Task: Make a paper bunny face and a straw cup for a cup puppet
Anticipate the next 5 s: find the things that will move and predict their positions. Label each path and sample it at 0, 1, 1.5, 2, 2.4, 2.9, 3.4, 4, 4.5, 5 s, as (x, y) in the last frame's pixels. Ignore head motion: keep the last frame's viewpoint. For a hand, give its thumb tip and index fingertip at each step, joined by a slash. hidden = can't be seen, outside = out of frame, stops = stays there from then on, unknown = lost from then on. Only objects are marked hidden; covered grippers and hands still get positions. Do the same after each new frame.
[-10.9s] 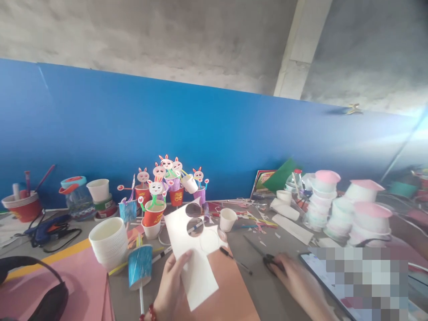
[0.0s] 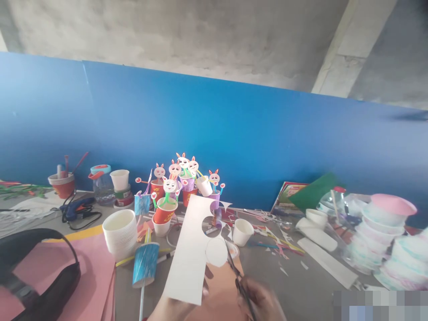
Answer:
white paper sheet with round cutouts: (193, 250) (185, 257) (180, 261) (181, 256) (182, 251) (183, 247) (185, 244) (189, 245) (193, 244) (198, 250)
black-handled scissors: (238, 278) hidden hidden (227, 293) (226, 293) (227, 296) (226, 297) (228, 297) stops
white paper circle: (217, 251) (209, 263) (205, 269) (203, 268) (202, 267) (200, 266) (198, 267) (202, 273) (201, 276) (204, 285)

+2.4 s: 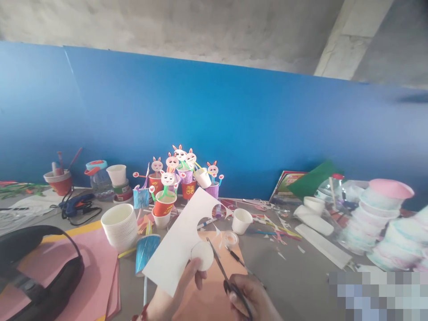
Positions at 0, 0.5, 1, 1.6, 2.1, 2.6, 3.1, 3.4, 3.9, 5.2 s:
white paper sheet with round cutouts: (182, 241) (183, 237) (185, 234) (189, 235) (193, 234) (198, 240) (205, 241) (207, 240) (211, 238) (219, 242)
white paper circle: (202, 255) (200, 255) (199, 256) (202, 261) (201, 264) (205, 271) stops
left hand: (202, 257)/(198, 283) (196, 255)/(194, 283) (196, 253)/(192, 280) (200, 258)/(194, 284) (200, 260)/(192, 285) (207, 266)/(194, 290) (204, 265)/(197, 277) (203, 265)/(195, 280) (204, 263)/(199, 279) (203, 256)/(202, 271)
right hand: (231, 291)/(236, 309) (226, 292)/(234, 307) (223, 294)/(232, 311) (229, 294)/(235, 309) (226, 298)/(237, 311) (227, 303)/(237, 310) stops

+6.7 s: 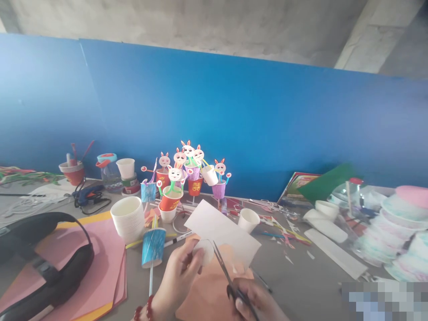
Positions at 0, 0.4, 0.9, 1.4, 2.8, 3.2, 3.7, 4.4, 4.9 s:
white paper sheet with round cutouts: (223, 234) (227, 240) (227, 240) (231, 241) (231, 247) (232, 247) (233, 249) (236, 252) (236, 252)
white paper circle: (203, 252) (210, 265) stops
left hand: (206, 250)/(203, 261) (215, 257)/(209, 274) (214, 257)/(209, 275) (213, 256)/(209, 274) (212, 255)/(208, 276) (213, 256)/(208, 278) (211, 256)/(208, 277) stops

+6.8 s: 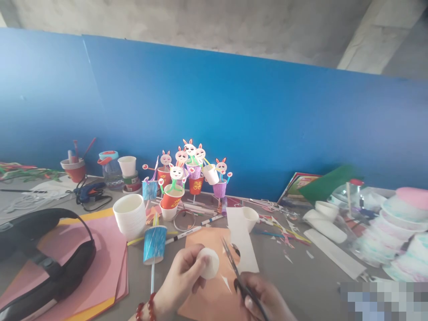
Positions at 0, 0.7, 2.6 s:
white paper sheet with round cutouts: (243, 245) (247, 260) (280, 257)
black-handled scissors: (238, 277) (262, 250) (284, 226)
white paper circle: (208, 263) (214, 268) (215, 269)
left hand: (210, 251)/(206, 271) (218, 263)/(214, 276) (217, 267)/(217, 273)
right hand: (244, 298)/(243, 303) (252, 249)/(259, 244) (280, 223)/(280, 219)

